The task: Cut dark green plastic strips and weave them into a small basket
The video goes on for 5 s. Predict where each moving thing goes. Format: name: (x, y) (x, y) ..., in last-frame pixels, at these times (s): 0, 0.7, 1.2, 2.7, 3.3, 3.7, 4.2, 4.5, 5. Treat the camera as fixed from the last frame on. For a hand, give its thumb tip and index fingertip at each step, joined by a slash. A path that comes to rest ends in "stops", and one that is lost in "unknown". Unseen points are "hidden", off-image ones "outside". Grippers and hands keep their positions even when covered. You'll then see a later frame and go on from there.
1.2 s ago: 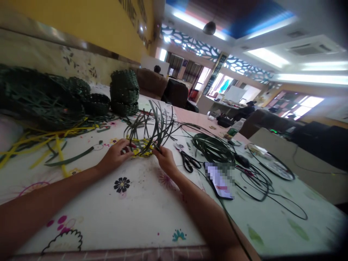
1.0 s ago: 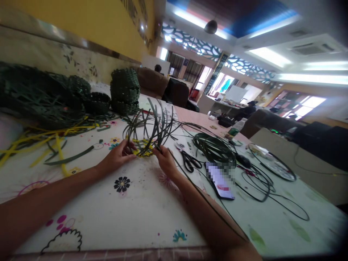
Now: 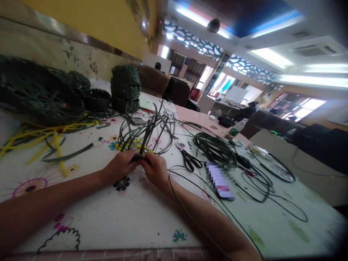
long dark green plastic strip: (191, 216) (191, 215) (209, 214) (215, 204) (198, 215) (198, 214) (197, 212) (198, 211) (206, 207)
left hand: (139, 161)/(135, 163) (143, 158)/(142, 157) (144, 161)/(139, 167) (135, 142)/(133, 147) (130, 144)/(125, 138) (138, 158)/(138, 150) (135, 150)/(139, 146) (136, 151)/(138, 145) (138, 153)/(139, 151)
right hand: (140, 159)/(145, 164) (142, 156)/(150, 163) (160, 142)/(157, 144) (143, 157)/(142, 159) (143, 156)/(142, 161) (145, 155)/(143, 159) (144, 155)/(143, 157) (146, 155)/(144, 159) (145, 155)/(144, 161)

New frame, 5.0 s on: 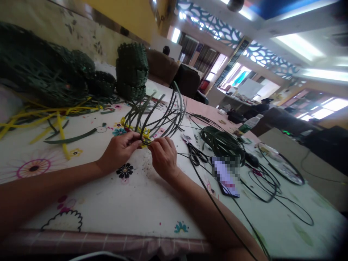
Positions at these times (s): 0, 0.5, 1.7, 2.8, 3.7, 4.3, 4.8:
unfinished green and yellow woven basket: (146, 126) (146, 127) (146, 128) (147, 129) (148, 128) (151, 131) (150, 130)
long dark green plastic strip: (213, 203) (212, 204) (218, 198) (204, 202) (215, 205) (205, 186) (202, 177)
left hand: (143, 141)/(143, 139) (147, 145)/(146, 147) (143, 138)/(135, 143) (144, 138)/(138, 140) (144, 138)/(140, 141) (145, 144)/(143, 146) (144, 139)/(141, 141)
right hand: (150, 144)/(149, 150) (152, 145)/(150, 152) (149, 145)/(149, 146) (144, 147)/(142, 150) (146, 145)/(147, 145) (147, 145)/(144, 143) (146, 149)/(144, 144)

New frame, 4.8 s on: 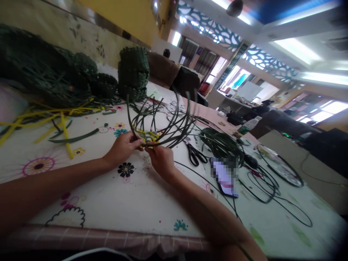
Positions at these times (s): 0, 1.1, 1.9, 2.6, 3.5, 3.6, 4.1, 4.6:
long dark green plastic strip: (201, 177) (201, 175) (202, 174) (205, 176) (211, 184) (211, 185) (214, 189) (208, 184)
left hand: (145, 140)/(142, 141) (150, 147)/(149, 145) (145, 133)/(142, 134) (145, 132)/(143, 131) (147, 143)/(144, 142) (148, 144)/(143, 142) (147, 144)/(141, 144) (149, 148)/(149, 144)
right hand: (146, 149)/(145, 145) (142, 154)/(143, 154) (147, 150)/(148, 153) (148, 148)/(154, 155) (152, 142)/(156, 152) (152, 142)/(156, 152) (148, 144)/(153, 152) (145, 149)/(146, 154)

